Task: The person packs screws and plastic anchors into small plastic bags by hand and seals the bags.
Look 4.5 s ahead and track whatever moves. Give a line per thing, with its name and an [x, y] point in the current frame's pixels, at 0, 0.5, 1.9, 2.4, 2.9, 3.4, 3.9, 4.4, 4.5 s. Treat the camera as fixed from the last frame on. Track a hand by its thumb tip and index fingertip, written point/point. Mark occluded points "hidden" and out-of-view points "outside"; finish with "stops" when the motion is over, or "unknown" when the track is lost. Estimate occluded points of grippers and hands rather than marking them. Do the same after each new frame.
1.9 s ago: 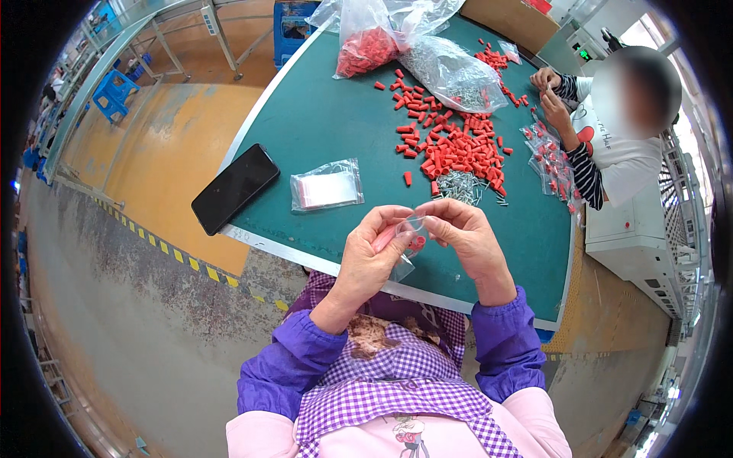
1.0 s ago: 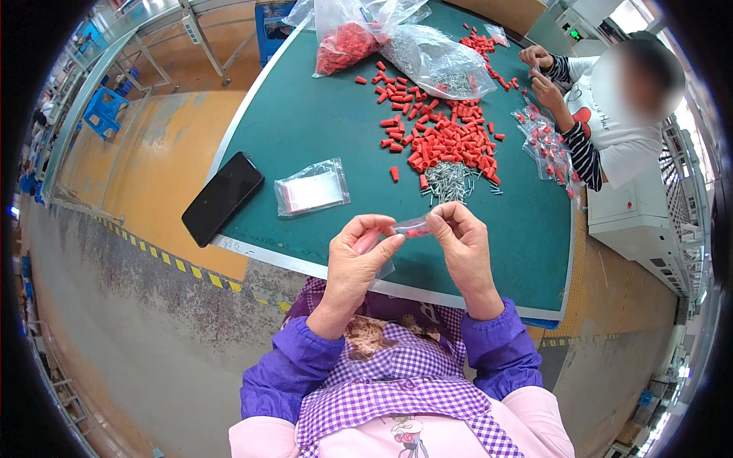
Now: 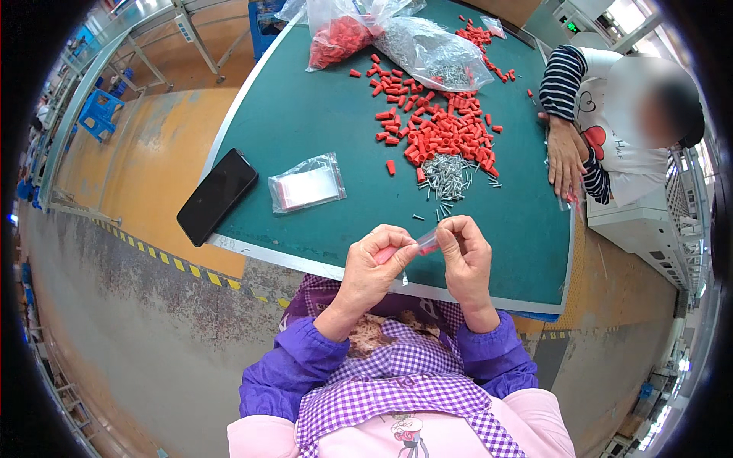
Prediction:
small clear zip bag: [427, 243] hidden [541, 247] stops
small clear zip bag: hidden hidden [411, 260] [411, 258] [407, 260] [402, 251] [402, 247] [396, 240] [393, 238]
stack of empty zip bags: [389, 261] [388, 256] [378, 265] [372, 266] [374, 267] [377, 265] [382, 256] [372, 252] [370, 251]
pinch of silver screws: hidden hidden [442, 211] [442, 211] [441, 209] [435, 214] [410, 241] hidden hidden
left hand: [415, 248]/[412, 248] [390, 224]/[399, 209] [403, 247]/[399, 251] [399, 247]/[403, 243] [401, 255]/[398, 251] [408, 256]/[391, 256] [411, 255]/[405, 235] [400, 248]/[394, 232] [397, 247]/[391, 231]
right hand: [436, 230]/[438, 235] [521, 218]/[522, 223] [415, 254]/[410, 253] [435, 237]/[434, 236] [441, 217]/[451, 210] [437, 221]/[439, 213] [418, 245]/[419, 235] [392, 173]/[397, 153] [383, 158]/[390, 135]

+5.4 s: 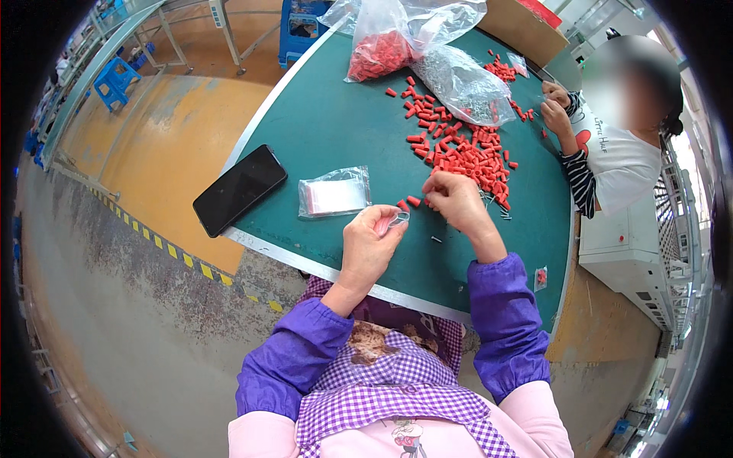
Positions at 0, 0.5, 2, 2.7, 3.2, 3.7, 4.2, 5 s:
small clear zip bag: [399, 220] [388, 223] [395, 222] [403, 223] [411, 235] [419, 249] [424, 247] [428, 261]
stack of empty zip bags: [383, 227] [369, 234] [379, 231] [389, 232] [388, 238] [386, 245] [389, 254] [402, 267]
red plastic anchor: [402, 206] [402, 206] [424, 213] [409, 224] hidden hidden hidden hidden
red plastic anchor: [413, 202] [415, 217] [422, 244] stops
left hand: [402, 224]/[396, 212] [394, 225]/[389, 215] [398, 225]/[392, 212] [408, 226]/[404, 210] [406, 236]/[406, 214] [416, 238]/[418, 234] [417, 242]/[419, 239] [433, 262]/[431, 262]
right hand: [431, 195]/[426, 189] [414, 211]/[413, 195] [421, 223]/[422, 208] [417, 220]/[411, 207] [405, 237]/[409, 232] [435, 245]/[438, 243] [445, 241]/[441, 237] [440, 263]/[442, 260]

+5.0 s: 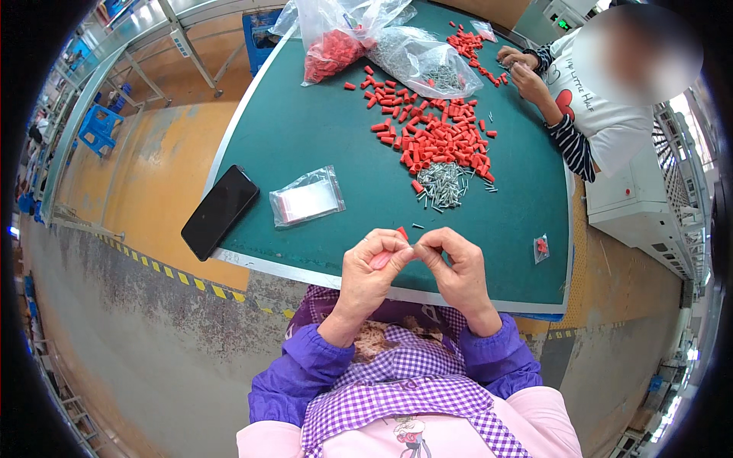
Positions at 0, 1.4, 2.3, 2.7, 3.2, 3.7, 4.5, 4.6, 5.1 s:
small clear zip bag: [412, 250] [535, 228] stops
small clear zip bag: hidden [402, 263] [379, 267] [386, 274] [386, 273] [388, 266] [392, 248] [392, 249] [392, 255]
stack of empty zip bags: [380, 261] [373, 280] [353, 277] [355, 281] [359, 271] [361, 269] [379, 254] [382, 255] [385, 260]
small silver screw: [418, 226] [418, 226] [419, 227] hidden hidden hidden [397, 241] [398, 242] [396, 250]
left hand: [411, 251]/[410, 251] [381, 244]/[391, 239] [379, 252]/[373, 257] [381, 258]/[380, 256] [392, 261]/[381, 263] [392, 261]/[387, 257] [401, 246]/[391, 242] [401, 248]/[392, 241] [404, 254]/[396, 243]
right hand: [419, 250]/[422, 248] [410, 244]/[408, 248] [426, 230]/[429, 221] [443, 219]/[447, 208] [448, 208]/[447, 206] [449, 207]/[452, 207] [405, 248]/[403, 237] [406, 248]/[405, 236] [405, 254]/[407, 249]

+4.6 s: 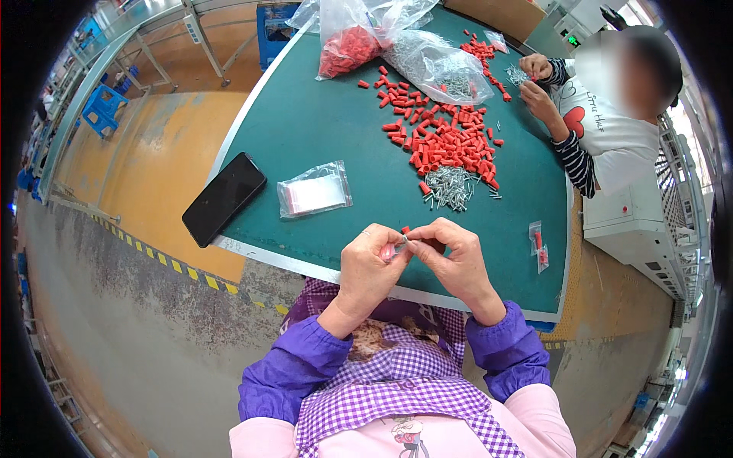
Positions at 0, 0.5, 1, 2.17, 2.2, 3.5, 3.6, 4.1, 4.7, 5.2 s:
small clear zip bag: [397, 247] [397, 253] [405, 274] [378, 246] [378, 247] [391, 249] [391, 253] [402, 237] [423, 239] [565, 230]
stack of empty zip bags: [387, 253] [390, 258] [386, 274] [363, 253] [363, 254] [368, 246] [365, 246] [365, 247] [380, 251] [395, 258]
red plastic anchor: [405, 230] [405, 230] [405, 230] [409, 229] [409, 229] [400, 259] [396, 260] hidden hidden hidden
left hand: [407, 247]/[398, 240] [409, 253]/[402, 241] [415, 291]/[419, 266] [392, 254]/[383, 230] [392, 254]/[383, 230] [398, 246]/[396, 234] [396, 242]/[396, 236] [390, 234]/[391, 232] [406, 244]/[406, 242] [396, 228]/[405, 214]
right hand: [412, 247]/[412, 235] [412, 253]/[413, 248] [417, 283]/[414, 276] [411, 232]/[414, 225] [411, 231]/[413, 223] [411, 247]/[414, 242] [414, 244]/[417, 240] [417, 231]/[415, 229] [421, 243]/[421, 244] [471, 240]/[472, 238]

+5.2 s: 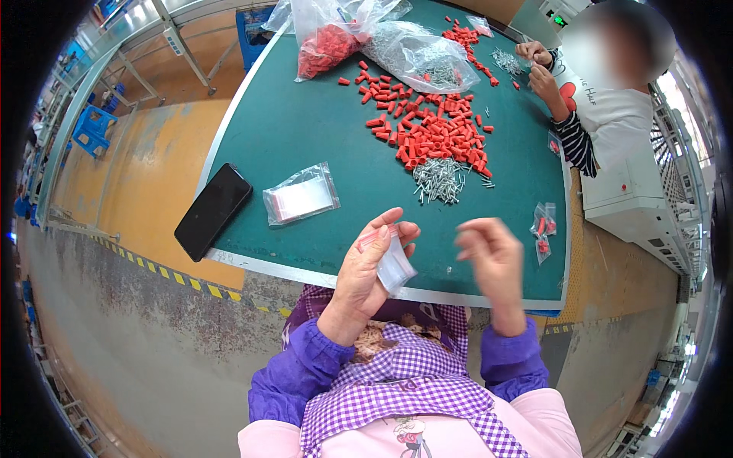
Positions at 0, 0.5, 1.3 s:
small clear zip bag: hidden [405, 247] [396, 259]
stack of empty zip bags: [388, 258] [383, 269] [366, 268]
left hand: [386, 227]/[395, 212] [362, 223]/[385, 214] [390, 242]/[388, 246]
right hand: [465, 234]/[466, 231] [415, 235]/[410, 237] [438, 227]/[436, 230]

